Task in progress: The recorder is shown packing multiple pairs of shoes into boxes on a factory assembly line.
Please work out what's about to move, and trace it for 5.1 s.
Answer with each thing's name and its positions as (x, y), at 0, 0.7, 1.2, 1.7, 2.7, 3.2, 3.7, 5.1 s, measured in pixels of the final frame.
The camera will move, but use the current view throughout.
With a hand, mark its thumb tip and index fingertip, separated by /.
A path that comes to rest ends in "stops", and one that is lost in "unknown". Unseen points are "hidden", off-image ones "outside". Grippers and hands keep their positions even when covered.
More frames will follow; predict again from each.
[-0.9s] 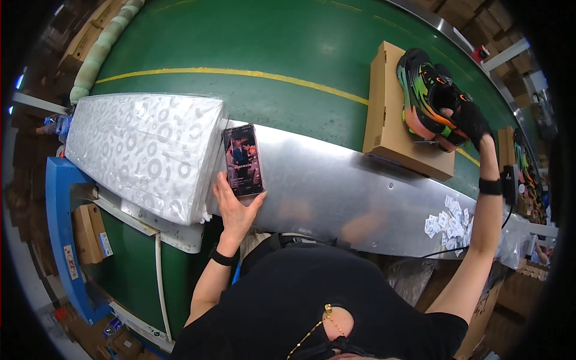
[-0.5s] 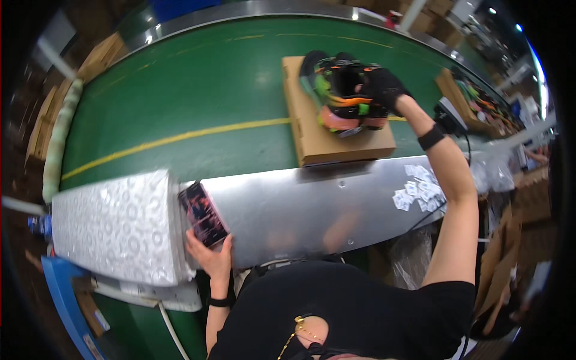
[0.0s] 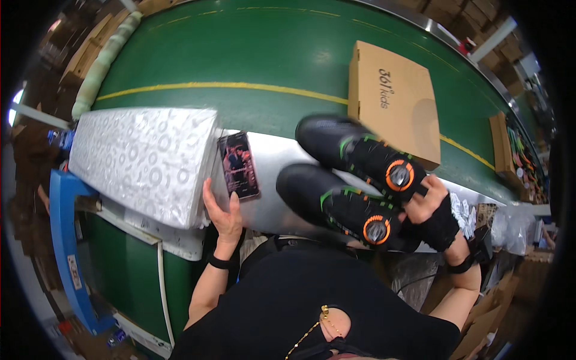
black and green sneaker: (340, 205) (341, 224) (341, 224) (341, 224) (341, 224) (341, 224) (341, 224) (336, 221)
black and green sneaker: (362, 157) (355, 185) stops
brown cardboard shoebox: (394, 103) (402, 105) (393, 102) (370, 100) (370, 100) (370, 100) (370, 100) (357, 134)
patterned white tissue sheet: (144, 162) (144, 162) (144, 162) (144, 162) (143, 158) (143, 160) (217, 62) (378, 91)
small white desiccant packet: hidden hidden hidden hidden (368, 107) (379, 115) (382, 129) hidden
left hand: (235, 195)/(206, 181) (344, 133)/(323, 105) (335, 120)/(321, 92) (281, 122)/(272, 99) (156, 166)/(152, 161) (74, 154)/(73, 156) outside (282, 90)/(286, 89)
right hand: (405, 212)/(411, 199) (386, 160)/(396, 132) (460, 150)/(459, 143) (423, 213)/(430, 207) (372, 110)/(371, 101) (388, 102)/(383, 101) (390, 98)/(382, 81) (368, 258)/(372, 247)

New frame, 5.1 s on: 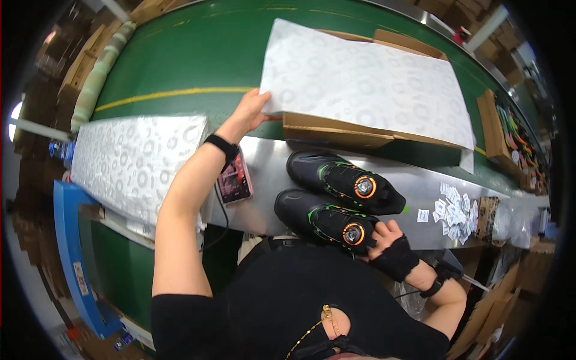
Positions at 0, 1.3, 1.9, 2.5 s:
black and green sneaker: (347, 182) (347, 182) (347, 176) (296, 67)
brown cardboard shoebox: (347, 130) (330, 77) (340, 113) (340, 113)
patterned white tissue sheet: (364, 85) (372, 74) (387, 76) (387, 76)
left hand: (269, 92)/(273, 90) (319, 112)/(320, 95) (335, 190)/(354, 148) (284, 36)/(302, 44)
right hand: (364, 256)/(368, 245) (409, 120)/(416, 107) (394, 191)/(387, 177) (399, 129)/(395, 132)

